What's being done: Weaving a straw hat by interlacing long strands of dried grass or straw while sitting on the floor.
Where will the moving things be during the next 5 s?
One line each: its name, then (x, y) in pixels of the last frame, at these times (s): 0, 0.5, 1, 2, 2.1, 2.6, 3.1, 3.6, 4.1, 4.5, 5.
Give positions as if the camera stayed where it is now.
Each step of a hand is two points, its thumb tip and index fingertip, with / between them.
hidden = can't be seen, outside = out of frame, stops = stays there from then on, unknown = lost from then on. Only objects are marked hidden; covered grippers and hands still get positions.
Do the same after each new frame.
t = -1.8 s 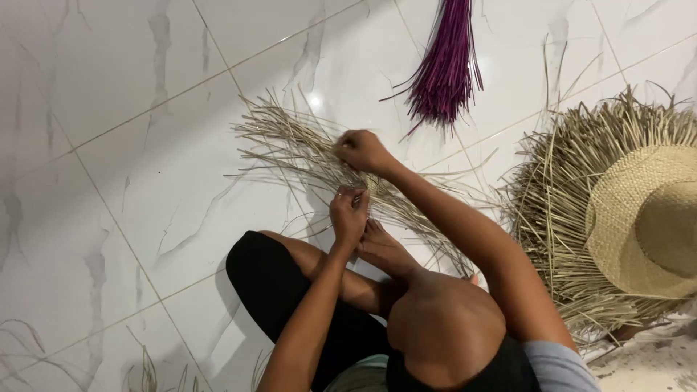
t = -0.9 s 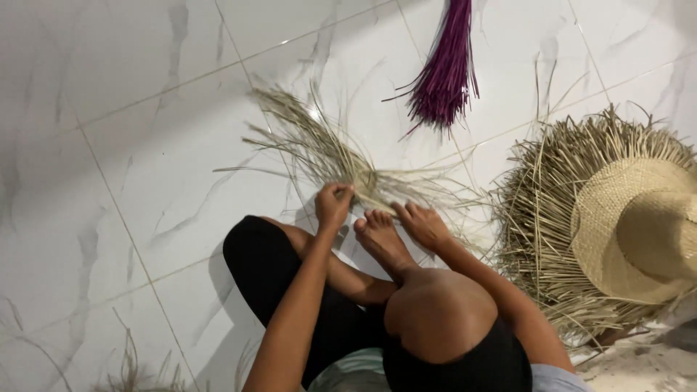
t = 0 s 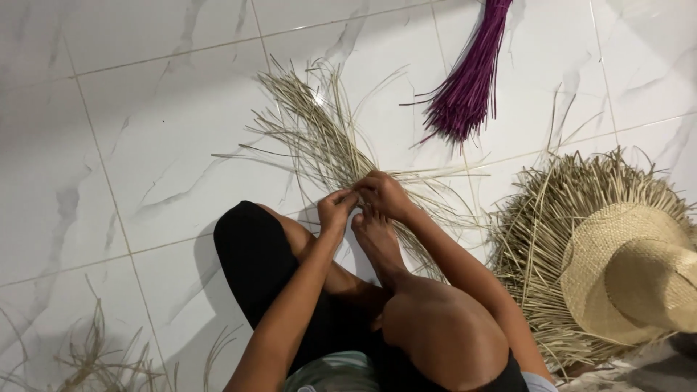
left hand: (358, 196)/(354, 191) (357, 193)/(356, 191) (351, 210)/(343, 208) (352, 195)/(343, 196) (351, 196)/(346, 195) (355, 194)/(354, 191) (356, 198)/(356, 196) (359, 197)/(358, 194) (361, 203)/(362, 199) (353, 206)/(354, 200) (354, 201)/(354, 196)
right hand: (360, 192)/(357, 188) (362, 196)/(361, 191) (318, 212)/(310, 200) (353, 207)/(362, 204) (355, 208)/(361, 203) (371, 201)/(371, 196) (379, 207)/(381, 215) (402, 239)/(394, 225) (377, 217)/(373, 200) (359, 204)/(357, 197) (359, 200)/(363, 197)

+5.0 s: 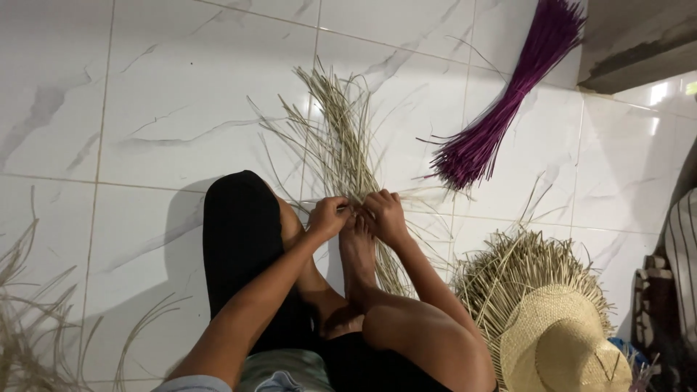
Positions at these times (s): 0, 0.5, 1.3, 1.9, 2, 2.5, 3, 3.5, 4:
right hand: (360, 210)/(365, 209) (357, 199)/(361, 201) (359, 221)/(358, 218) (355, 219)/(361, 222) (356, 219)/(361, 221) (357, 216)/(365, 220) (380, 256)/(385, 245) (368, 215)/(366, 211) (359, 209)/(358, 205)

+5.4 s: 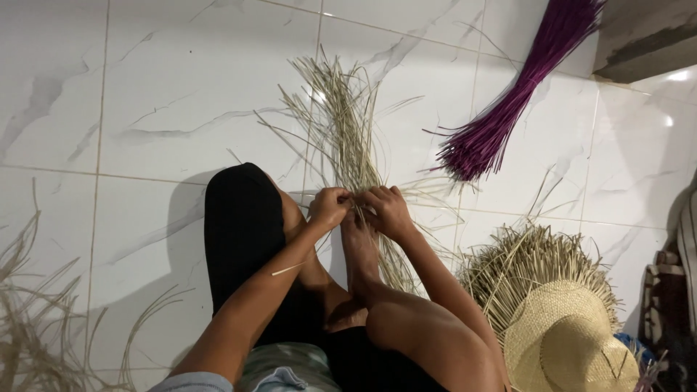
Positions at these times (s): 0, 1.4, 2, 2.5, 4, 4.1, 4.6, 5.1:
right hand: (361, 210)/(360, 202) (361, 206)/(363, 205) (358, 189)/(362, 188) (365, 212)/(371, 209) (329, 220)/(329, 216) (317, 235)/(318, 231) (354, 205)/(348, 201) (353, 200)/(360, 197)

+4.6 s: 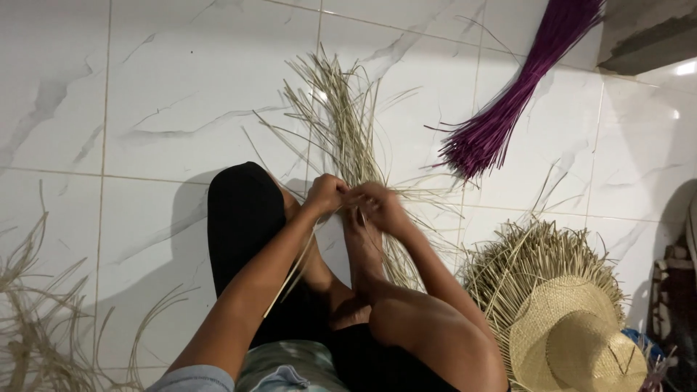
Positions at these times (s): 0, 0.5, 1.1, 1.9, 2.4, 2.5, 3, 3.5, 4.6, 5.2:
bunch of pale straw strands with a woven center: (363, 170) (358, 167) (358, 167) (362, 169) (358, 170) (358, 169) (364, 172) (363, 169) (370, 169) (375, 176)
right hand: (356, 201)/(350, 197) (355, 196)/(363, 193) (357, 194)/(366, 193) (359, 200)/(363, 201) (365, 173)/(369, 171) (363, 181)/(367, 178) (363, 206)/(371, 201) (365, 193)/(372, 188) (368, 201)/(368, 196) (334, 229)/(335, 232)

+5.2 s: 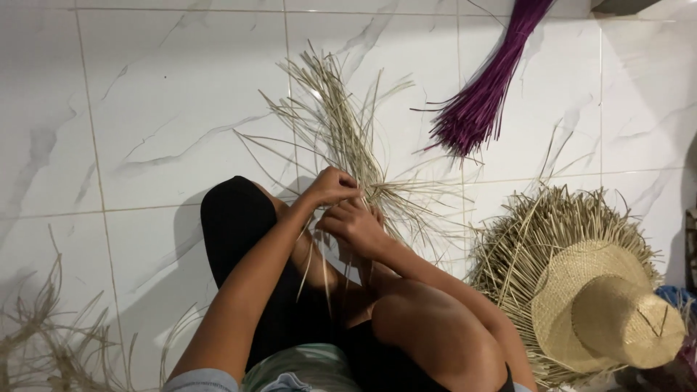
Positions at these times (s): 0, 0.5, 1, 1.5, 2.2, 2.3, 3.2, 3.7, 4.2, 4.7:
left hand: (360, 194)/(355, 191) (358, 192)/(353, 190) (349, 197)/(347, 191) (346, 195)/(344, 193) (347, 195)/(344, 192) (345, 192)/(344, 192) (345, 194)/(343, 193) (351, 191)/(348, 190) stops
right hand: (323, 227)/(326, 230) (348, 200)/(350, 201) (365, 195)/(362, 179) (360, 196)/(371, 187) (361, 195)/(370, 190) (358, 195)/(368, 187) (361, 193)/(365, 181) (359, 199)/(360, 202) (363, 199)/(356, 189) (357, 185)/(359, 183)

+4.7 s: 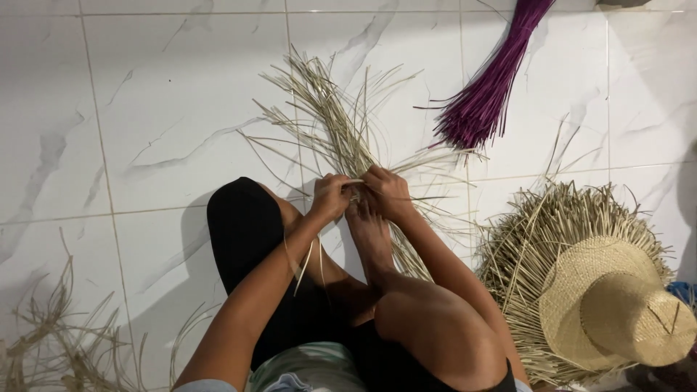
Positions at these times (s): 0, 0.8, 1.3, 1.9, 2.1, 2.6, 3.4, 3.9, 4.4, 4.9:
right hand: (362, 184)/(364, 183) (365, 192)/(373, 197) (364, 186)/(371, 183) (369, 172)/(373, 171) (369, 182)/(374, 180) (376, 204)/(378, 205) (372, 192)/(373, 189) (326, 241)/(326, 241) (372, 192)/(372, 192) (351, 188)/(360, 182)

